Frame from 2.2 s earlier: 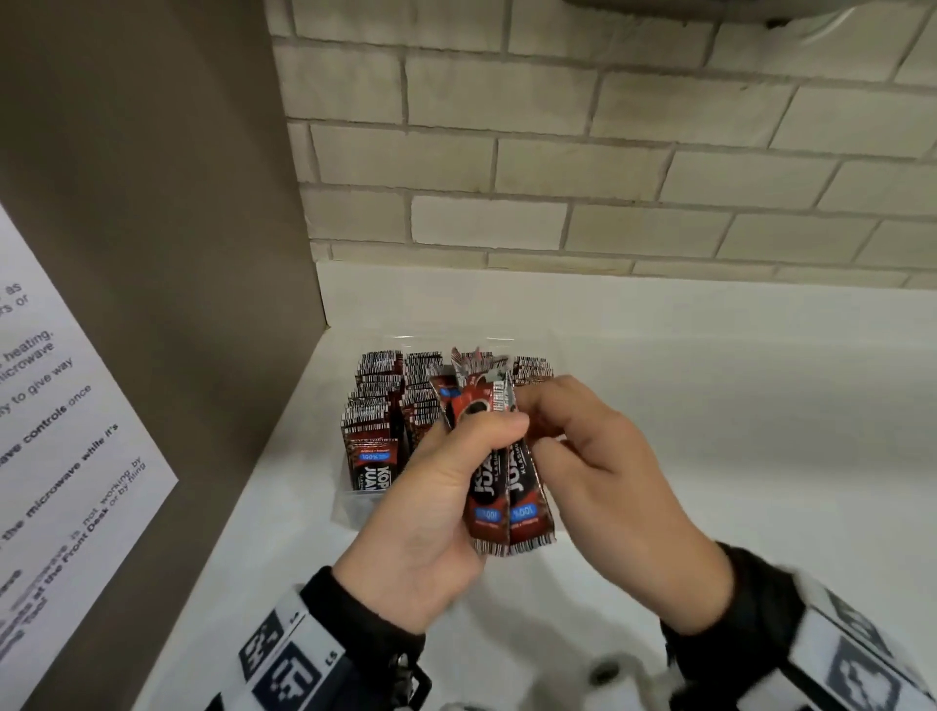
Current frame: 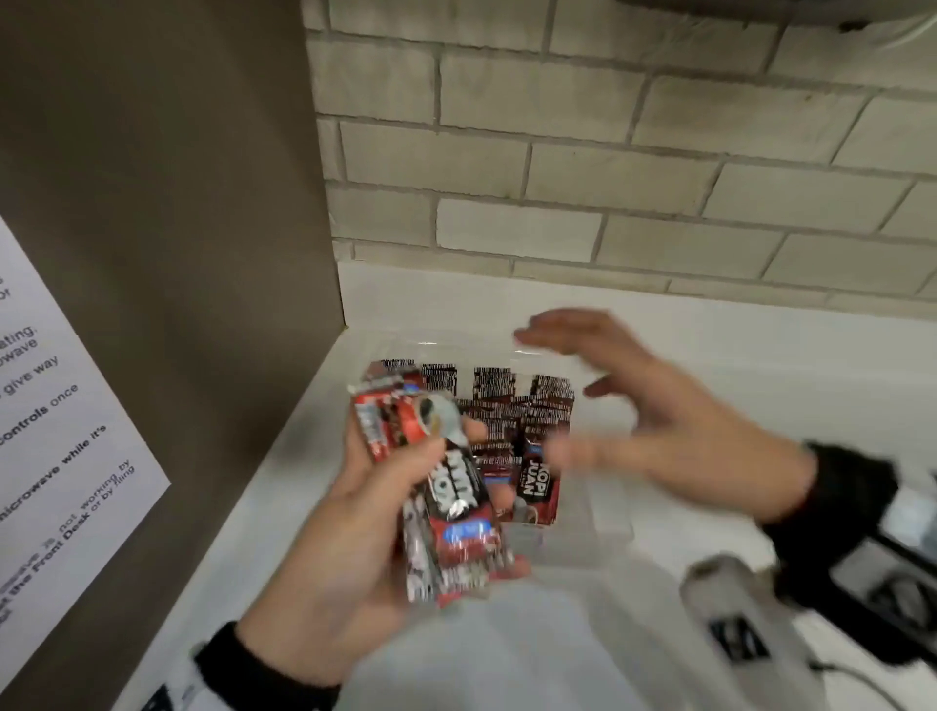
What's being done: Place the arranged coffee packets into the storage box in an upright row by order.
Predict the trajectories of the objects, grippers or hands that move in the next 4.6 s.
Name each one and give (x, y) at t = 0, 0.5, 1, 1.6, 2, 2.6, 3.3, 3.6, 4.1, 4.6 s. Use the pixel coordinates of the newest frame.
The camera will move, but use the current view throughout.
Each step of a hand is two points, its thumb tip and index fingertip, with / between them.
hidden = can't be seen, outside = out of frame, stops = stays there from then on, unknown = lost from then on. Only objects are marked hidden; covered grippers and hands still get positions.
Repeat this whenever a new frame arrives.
bundle of red coffee packets: (436, 487) (474, 505) (546, 546) (568, 537) (573, 527) (603, 498) (597, 502) (600, 498) (599, 494) (598, 464)
row of red coffee packets: (545, 444) (550, 445) (544, 424) (545, 427) (551, 416) (561, 405) (555, 407) (568, 407) (566, 414) (568, 386)
left hand: (457, 442)/(454, 390) (518, 541)/(544, 469) (598, 596)/(602, 534) (613, 556)/(607, 513) (616, 540)/(612, 496) (638, 509)/(634, 470) (633, 511)/(629, 468) (637, 508)/(633, 465) (635, 507)/(632, 471) (631, 471)/(627, 437)
right hand: (510, 378)/(502, 331) (539, 466)/(541, 396) (556, 430)/(523, 401) (573, 414)/(512, 405) (584, 424)/(536, 406) (593, 400)/(541, 372) (553, 463)/(506, 376) (562, 452)/(530, 384) (566, 450)/(529, 399) (571, 412)/(544, 389)

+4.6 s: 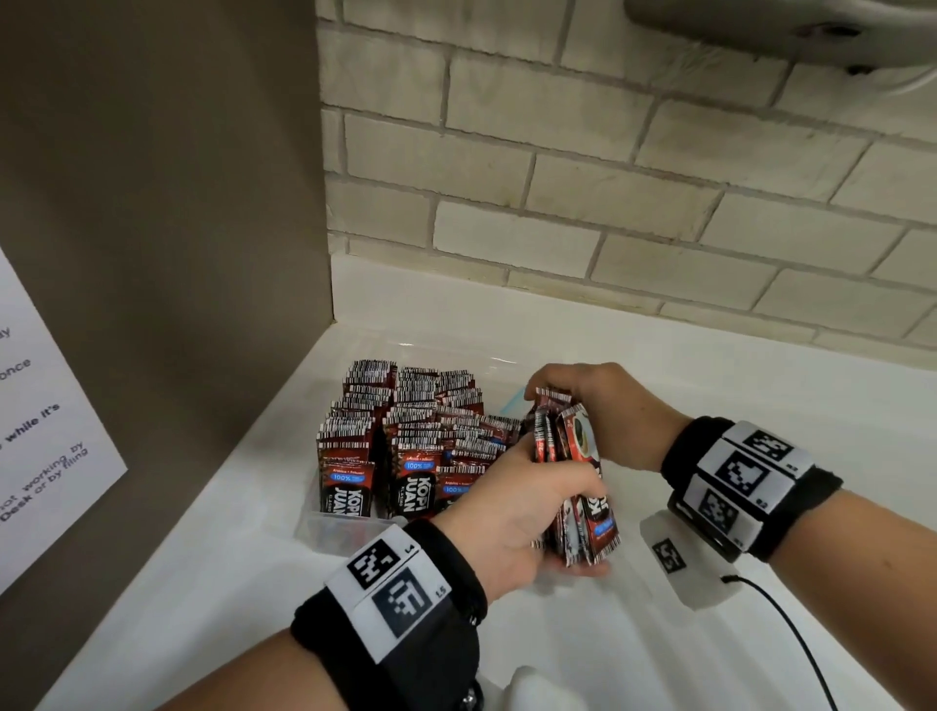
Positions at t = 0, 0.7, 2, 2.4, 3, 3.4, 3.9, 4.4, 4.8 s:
bundle of red coffee packets: (572, 484) (571, 481) (570, 484) (570, 485) (574, 481) (574, 472) (566, 462) (535, 485) (514, 477)
row of red coffee packets: (550, 402) (529, 406) (533, 406) (563, 409) (556, 403) (543, 400) (529, 397) (522, 401) (514, 396)
left hand: (606, 494)/(604, 458) (607, 486)/(604, 450) (607, 491)/(607, 459) (608, 493)/(603, 459) (608, 488)/(605, 459) (606, 481)/(604, 455) (598, 476)/(598, 449) (565, 498)/(576, 467) (542, 493)/(552, 473)
right hand: (552, 428)/(526, 402) (558, 455)/(548, 413) (529, 385)/(495, 390) (554, 385)/(532, 393) (589, 456)/(537, 367) (597, 416)/(576, 393) (579, 422)/(563, 391) (548, 479)/(531, 403) (520, 497)/(500, 410)

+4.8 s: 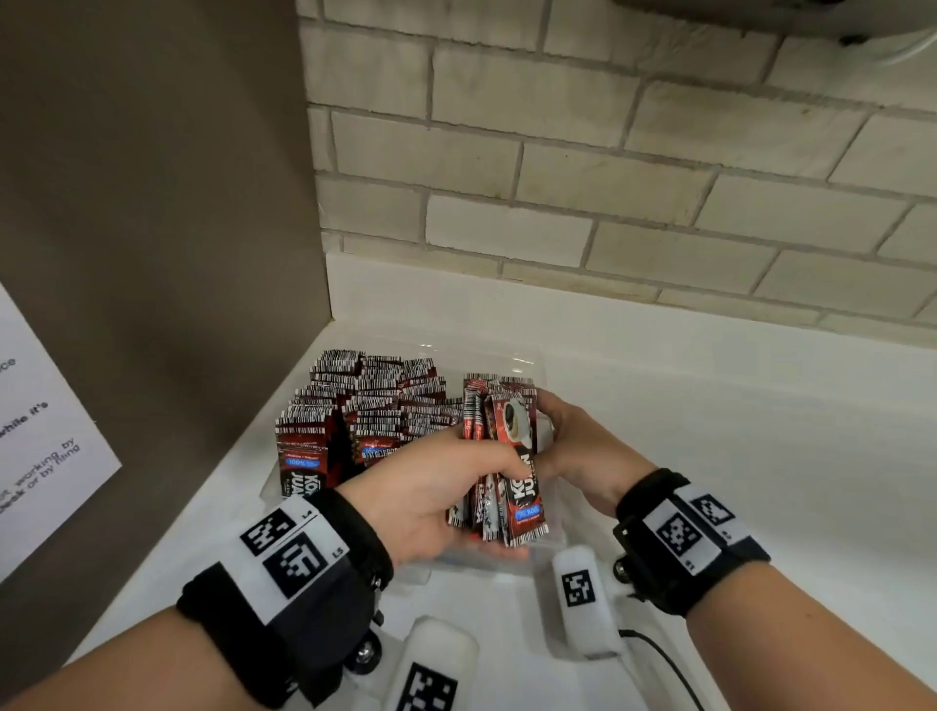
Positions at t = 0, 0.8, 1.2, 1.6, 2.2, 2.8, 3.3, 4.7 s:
bundle of red coffee packets: (502, 466) (504, 461) (512, 446) (517, 437) (517, 438) (507, 447) (512, 448) (504, 445)
row of red coffee packets: (505, 387) (541, 408) (549, 416) (556, 417) (551, 418) (545, 409) (546, 407) (541, 416)
left hand: (531, 482)/(541, 462) (533, 481)/(538, 462) (540, 463)/(541, 440) (543, 458)/(547, 433) (538, 465)/(545, 433) (531, 464)/(537, 437) (540, 469)/(545, 440) (531, 463)/(535, 430)
right hand: (512, 486)/(493, 401) (511, 461)/(504, 415) (513, 460)/(517, 398) (521, 446)/(507, 403) (522, 447)/(507, 420) (532, 433)/(541, 395) (539, 422)/(539, 402) (535, 461)/(551, 372)

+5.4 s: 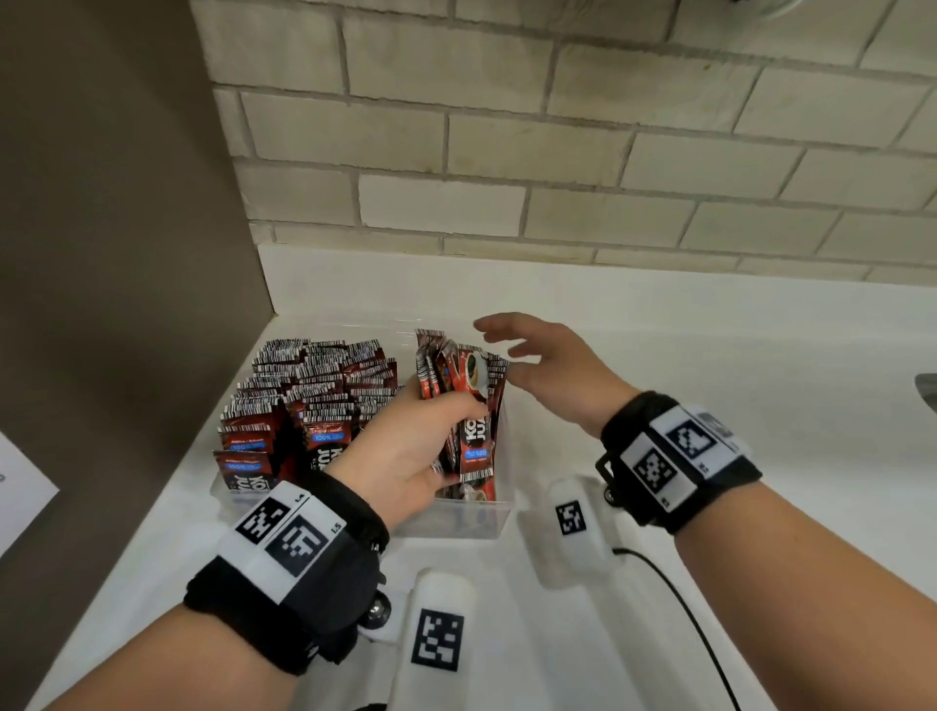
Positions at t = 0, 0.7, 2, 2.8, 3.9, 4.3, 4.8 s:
bundle of red coffee packets: (458, 409) (455, 413) (466, 410) (465, 409) (262, 488) (290, 508) (302, 514)
row of red coffee packets: (495, 384) (495, 384) (477, 392) (459, 388) stops
left hand: (488, 413)/(485, 379) (484, 418)/(482, 385) (495, 415)/(497, 380) (493, 408)/(495, 378) (307, 435)/(339, 426) (318, 419)/(378, 407) (362, 513)/(366, 470)
right hand: (509, 370)/(473, 321) (504, 376)/(502, 320) (494, 438)/(484, 351) (524, 427)/(529, 350) (250, 599)/(207, 342) (275, 591)/(216, 347) (396, 397)/(425, 351)

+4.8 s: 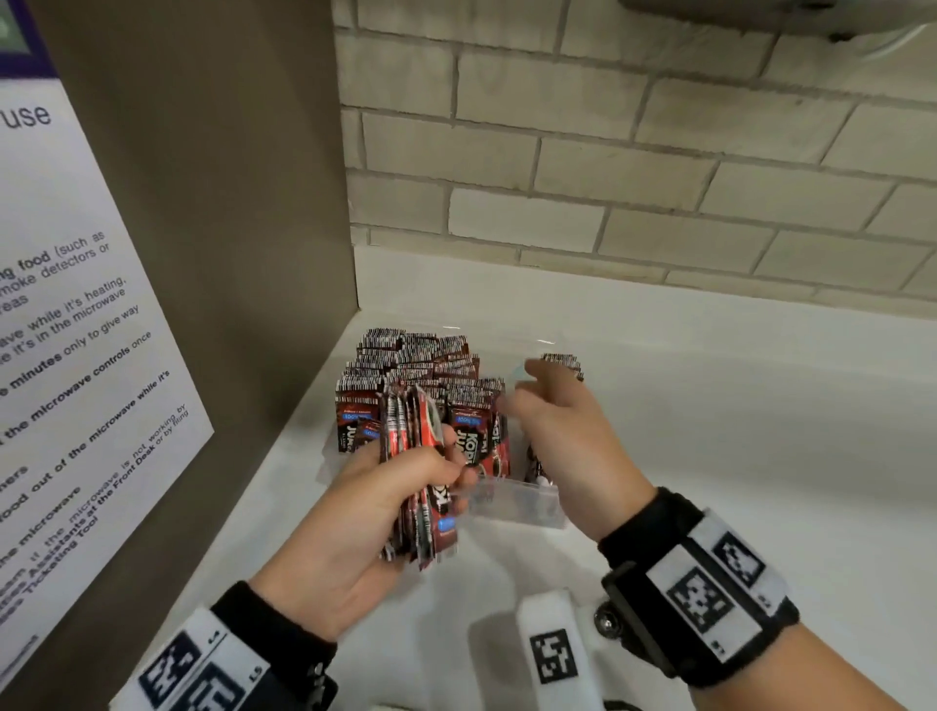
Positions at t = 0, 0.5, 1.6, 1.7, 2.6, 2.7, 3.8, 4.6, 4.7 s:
bundle of red coffee packets: (417, 472) (447, 456) (442, 435) (437, 434) (449, 410) (453, 408) (463, 397) (449, 385) (449, 386)
row of red coffee packets: (474, 418) (484, 396) (476, 386) (475, 386) (479, 382) stops
left hand: (467, 478)/(472, 441) (484, 447)/(489, 413) (482, 427)/(488, 396) (478, 425)/(484, 392) (488, 407)/(492, 382) (489, 409)/(494, 386) (493, 395)/(496, 377) (482, 383)/(483, 362) (482, 385)/(479, 365)
right hand: (492, 385)/(514, 348) (461, 431)/(490, 401) (468, 452)/(467, 371) (464, 456)/(466, 370) (475, 441)/(472, 364) (480, 437)/(475, 363) (492, 438)/(477, 355) (497, 427)/(495, 371) (490, 431)/(490, 380)

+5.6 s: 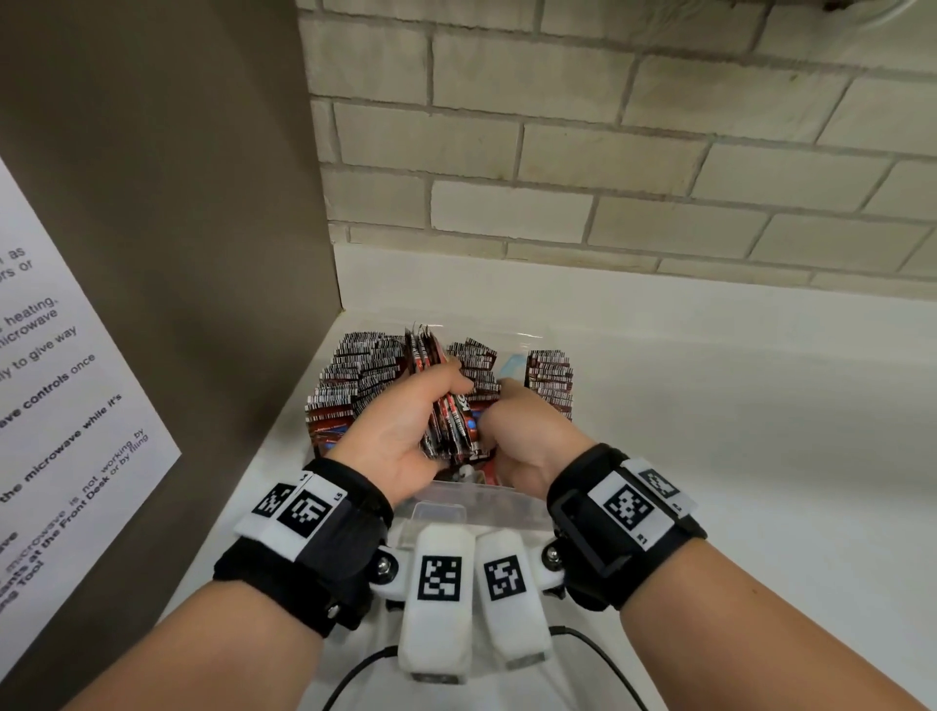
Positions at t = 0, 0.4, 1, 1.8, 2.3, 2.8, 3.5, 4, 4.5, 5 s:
bundle of red coffee packets: (439, 393) (439, 394) (441, 400) (443, 396) (447, 386) (447, 386) (438, 377) (433, 377) (434, 376) (380, 316)
row of red coffee packets: (477, 388) (478, 386) (479, 386) (479, 392) (483, 393) (484, 397) (481, 401) (479, 405) (481, 405) (472, 425)
left hand: (474, 386)/(482, 371) (470, 389)/(484, 376) (473, 393)/(478, 370) (472, 395)/(484, 370) (483, 374)/(485, 357) (484, 377)/(484, 369) (476, 372)/(475, 365) (472, 372)/(469, 356) (472, 368)/(473, 356) (417, 304)/(406, 279)
right hand: (467, 436)/(449, 401) (468, 429)/(439, 407) (475, 413)/(461, 408) (463, 478)/(451, 437) (469, 459)/(485, 405) (476, 455)/(489, 420) (473, 460)/(487, 409) (478, 447)/(505, 365) (482, 443)/(514, 355) (529, 405)/(526, 324)

